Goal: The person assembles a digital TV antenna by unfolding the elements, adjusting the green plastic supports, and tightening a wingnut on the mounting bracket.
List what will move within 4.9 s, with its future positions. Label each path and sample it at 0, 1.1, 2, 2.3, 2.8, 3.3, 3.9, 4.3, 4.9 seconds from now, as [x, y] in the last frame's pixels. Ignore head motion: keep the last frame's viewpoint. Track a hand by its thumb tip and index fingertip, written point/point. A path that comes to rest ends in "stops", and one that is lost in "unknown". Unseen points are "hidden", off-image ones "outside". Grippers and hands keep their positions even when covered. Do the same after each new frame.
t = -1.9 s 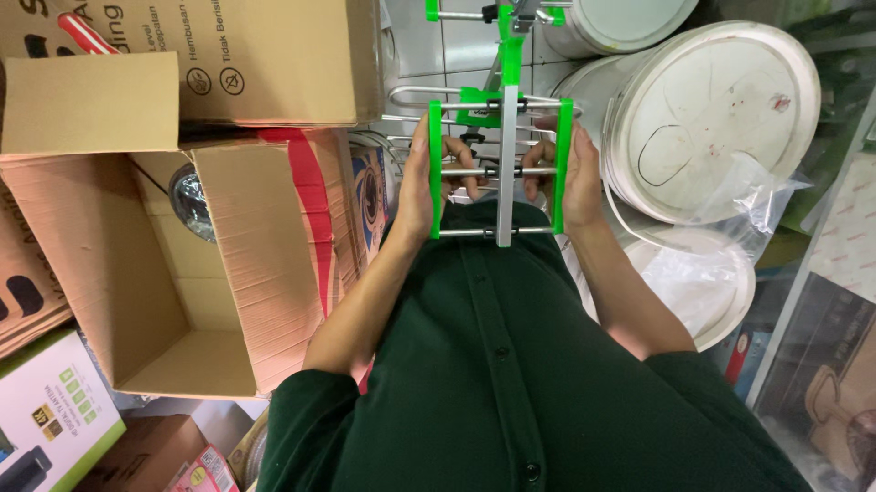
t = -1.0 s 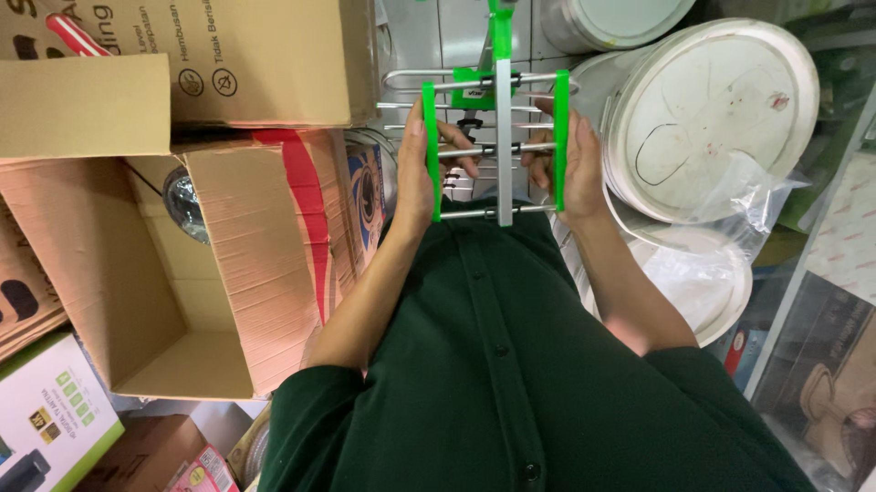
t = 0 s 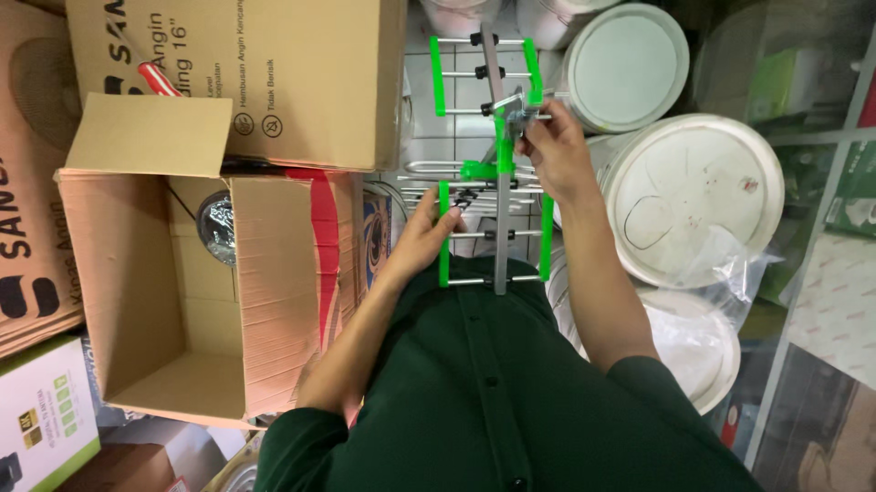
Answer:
silver and green TV antenna: [498, 167] [506, 149] [486, 161] [486, 154] [484, 158] [489, 178] [484, 188] [480, 181] [509, 170]
left hand: [459, 211]/[457, 186] [512, 234]/[470, 161] [482, 216]/[483, 227] [491, 213]/[483, 216] [482, 212]/[486, 225] [491, 231]/[486, 244] [489, 236]/[487, 253] [494, 241]/[487, 247] [499, 264]/[492, 263]
right hand: [528, 124]/[525, 112] [515, 202]/[512, 178] [502, 239]/[501, 225] [497, 228]/[482, 250] [491, 235]/[491, 251] [496, 258]/[492, 273] [499, 267]/[496, 282] [504, 246]/[496, 263] [510, 266]/[497, 276]

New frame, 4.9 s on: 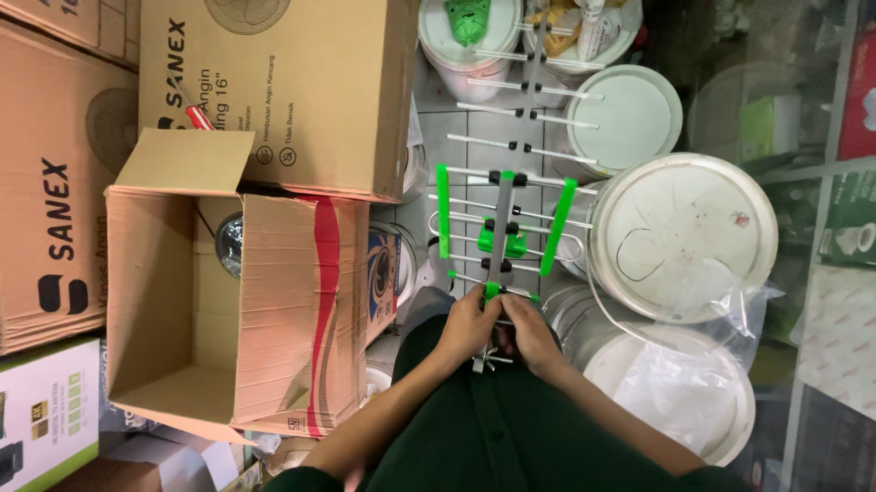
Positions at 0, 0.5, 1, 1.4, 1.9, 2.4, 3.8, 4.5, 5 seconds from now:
silver and green TV antenna: [509, 212] [468, 228] [441, 250] [439, 259] [409, 265] [388, 257] [391, 222] [399, 232] [402, 234]
left hand: [497, 298]/[492, 298] [461, 314]/[450, 295] [419, 349]/[415, 327] [405, 364]/[403, 330] [402, 361]/[397, 334] [408, 345]/[405, 338] [402, 295]/[406, 282] [404, 292]/[422, 285] [404, 291]/[422, 284]
right hand: [508, 302]/[496, 311] [468, 348]/[469, 326] [445, 366]/[437, 357] [433, 382]/[437, 358] [430, 383]/[432, 362] [424, 373]/[425, 359] [422, 306]/[421, 291] [431, 291]/[437, 274] [439, 333]/[439, 307]

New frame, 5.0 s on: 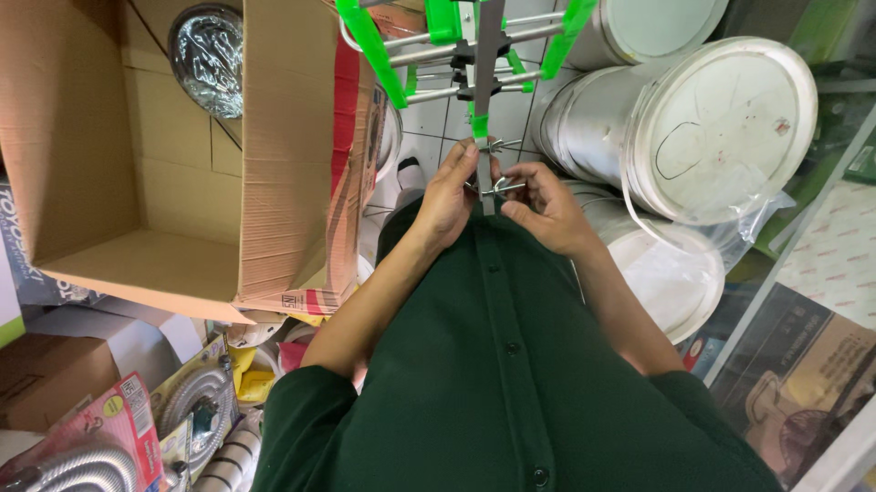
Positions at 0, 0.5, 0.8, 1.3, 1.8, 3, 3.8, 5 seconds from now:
silver and green TV antenna: [480, 66] [483, 66] [484, 66] [486, 65] [481, 63] [471, 43] [471, 45] [483, 10]
metal wingnut: [502, 187] [499, 191] [499, 191] [497, 195] [489, 196] [481, 165] [481, 170] [483, 209]
left hand: [471, 148]/[491, 142] [469, 147]/[488, 149] [466, 149]/[489, 149] [467, 151]/[485, 152] [463, 152]/[482, 155] [451, 115]/[469, 125] [450, 124]/[469, 129] [465, 161]/[483, 131]
right hand: [506, 206]/[507, 175] [499, 206]/[501, 177] [498, 208]/[499, 178] [493, 212]/[502, 203] [486, 209]/[485, 190] [484, 178]/[493, 144] [480, 179]/[479, 165] [461, 214]/[478, 188]

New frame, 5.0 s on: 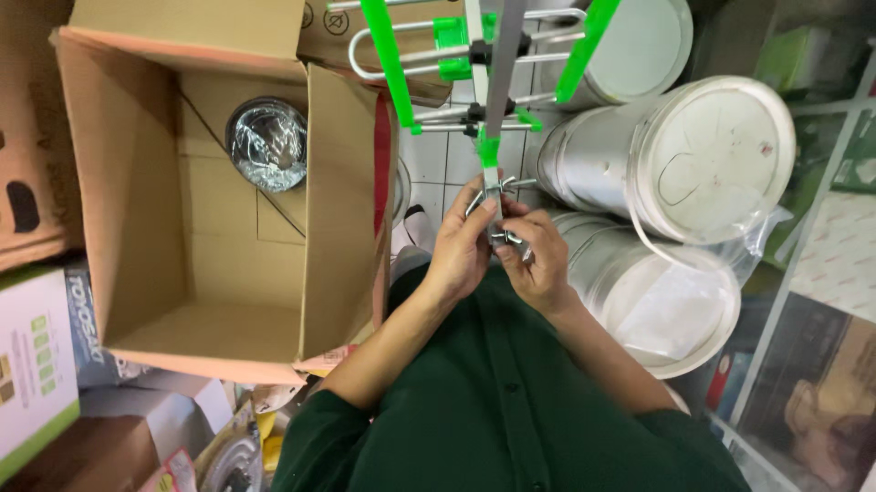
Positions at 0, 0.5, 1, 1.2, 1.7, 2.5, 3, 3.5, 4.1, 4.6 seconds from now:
silver and green TV antenna: [489, 79] [496, 50] [515, 12] [521, 1] [542, 12] outside outside outside stops
metal wingnut: [512, 239] [545, 221] [587, 172] [596, 164] [622, 133] [623, 122] [609, 104] [626, 115] [621, 114] [622, 123]
left hand: [489, 201]/[500, 174] [498, 137]/[528, 137] [513, 65]/[543, 89] [525, 49]/[564, 77] outside/[580, 20] outside/[573, 27] outside/[577, 9] outside/[577, 12] [553, 5]/[578, 28] [547, 8]/[571, 30]
right hand: [493, 247]/[505, 222] [541, 224]/[535, 208] [595, 178]/[590, 152] [606, 156]/[603, 151] [640, 142]/[643, 119] [638, 155]/[646, 136] [621, 121]/[615, 81] [586, 164]/[632, 83] [641, 113]/[620, 92] [646, 129]/[637, 109]

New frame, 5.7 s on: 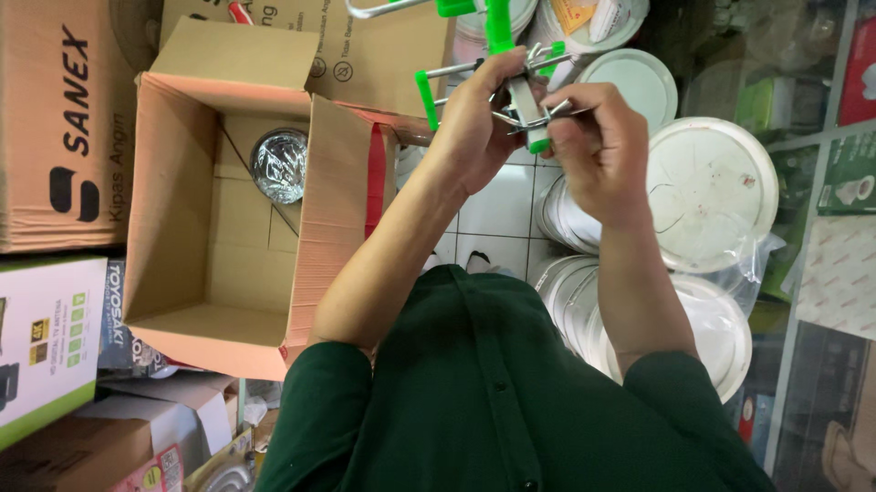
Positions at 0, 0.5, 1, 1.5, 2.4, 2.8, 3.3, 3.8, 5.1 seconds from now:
silver and green TV antenna: [500, 41] [502, 52] [517, 70] [516, 62] [514, 47] [482, 46] outside outside outside
metal wingnut: [553, 113] [549, 119] [559, 87] [556, 78] [550, 62] [522, 118] [539, 105] [585, 49] [568, 125]
left hand: [509, 55]/[531, 70] [509, 65]/[530, 71] [478, 14]/[516, 37] unknown
right hand: [563, 120]/[555, 98] [566, 135]/[565, 118] [540, 116]/[560, 68] [568, 64]/[572, 65] [547, 92]/[572, 36] [528, 141]/[536, 92] [555, 105]/[554, 87] [582, 72]/[596, 12] [558, 79]/[549, 53]

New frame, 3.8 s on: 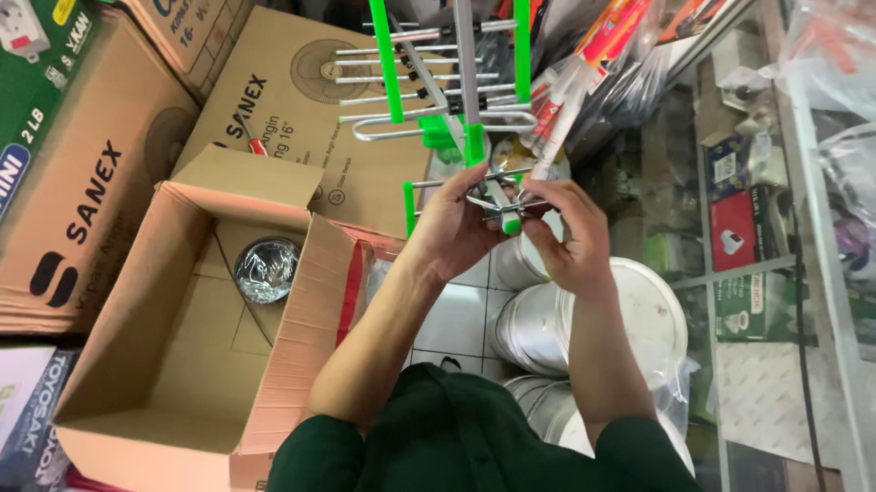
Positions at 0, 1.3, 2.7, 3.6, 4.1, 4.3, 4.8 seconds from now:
silver and green TV antenna: [458, 116] [460, 147] [463, 127] [449, 136] [448, 140] stops
metal wingnut: [524, 205] [517, 252] [520, 206] [494, 231] [483, 231] [478, 232] [476, 235]
left hand: [476, 164]/[502, 179] [479, 207]/[496, 208] [475, 162]/[492, 166] [460, 184]/[468, 191] [446, 185]/[470, 210] [442, 187]/[463, 208] [441, 188]/[461, 206]
right hand: [523, 219]/[529, 183] [508, 219]/[500, 201] [509, 227]/[538, 193] [529, 133]/[455, 147] [519, 172]/[490, 156] [503, 235]/[499, 221] [477, 227]/[479, 223]

